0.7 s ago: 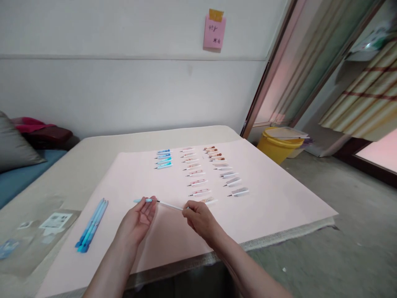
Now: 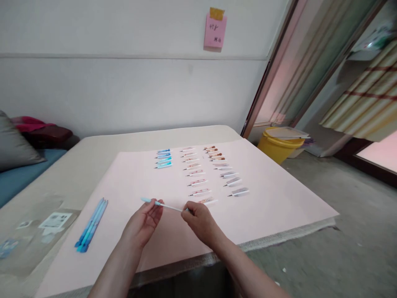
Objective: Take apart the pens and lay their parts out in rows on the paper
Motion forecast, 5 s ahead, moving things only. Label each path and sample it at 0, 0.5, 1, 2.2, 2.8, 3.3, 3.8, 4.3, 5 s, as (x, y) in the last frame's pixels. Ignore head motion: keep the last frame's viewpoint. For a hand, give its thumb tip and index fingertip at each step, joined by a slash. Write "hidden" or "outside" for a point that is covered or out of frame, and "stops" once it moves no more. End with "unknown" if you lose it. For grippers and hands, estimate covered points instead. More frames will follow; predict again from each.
light blue pen barrel: (151, 201) (153, 204) (152, 204) (169, 207) (170, 210) (173, 214) (179, 219) (162, 211) (157, 212)
turquoise pen cap: hidden (189, 215) (193, 210) (191, 209) (185, 216) (195, 212) (185, 214) (214, 195) (230, 188)
left hand: (156, 201)/(154, 200) (157, 203)/(157, 202) (154, 202)/(153, 202) (169, 206)/(169, 204) (170, 206)/(169, 204) (174, 210)/(172, 209) (182, 214)/(182, 212) (163, 208)/(161, 206) (160, 207)/(155, 211)
right hand: (186, 214)/(188, 219) (186, 217)/(190, 221) (190, 213)/(193, 218) (189, 210)/(190, 218) (181, 217)/(188, 226) (194, 202)/(190, 202) (184, 213)/(184, 204) (213, 191)/(215, 186) (231, 186)/(234, 181)

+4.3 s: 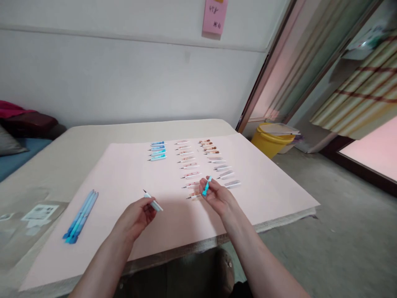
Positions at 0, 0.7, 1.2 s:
turquoise pen cap: (207, 187) (223, 180) (225, 178)
left hand: (155, 199)/(153, 198) (152, 199)/(147, 203) (176, 190)/(176, 193)
right hand: (206, 183)/(208, 178) (223, 178)/(226, 174) (225, 176)/(229, 172)

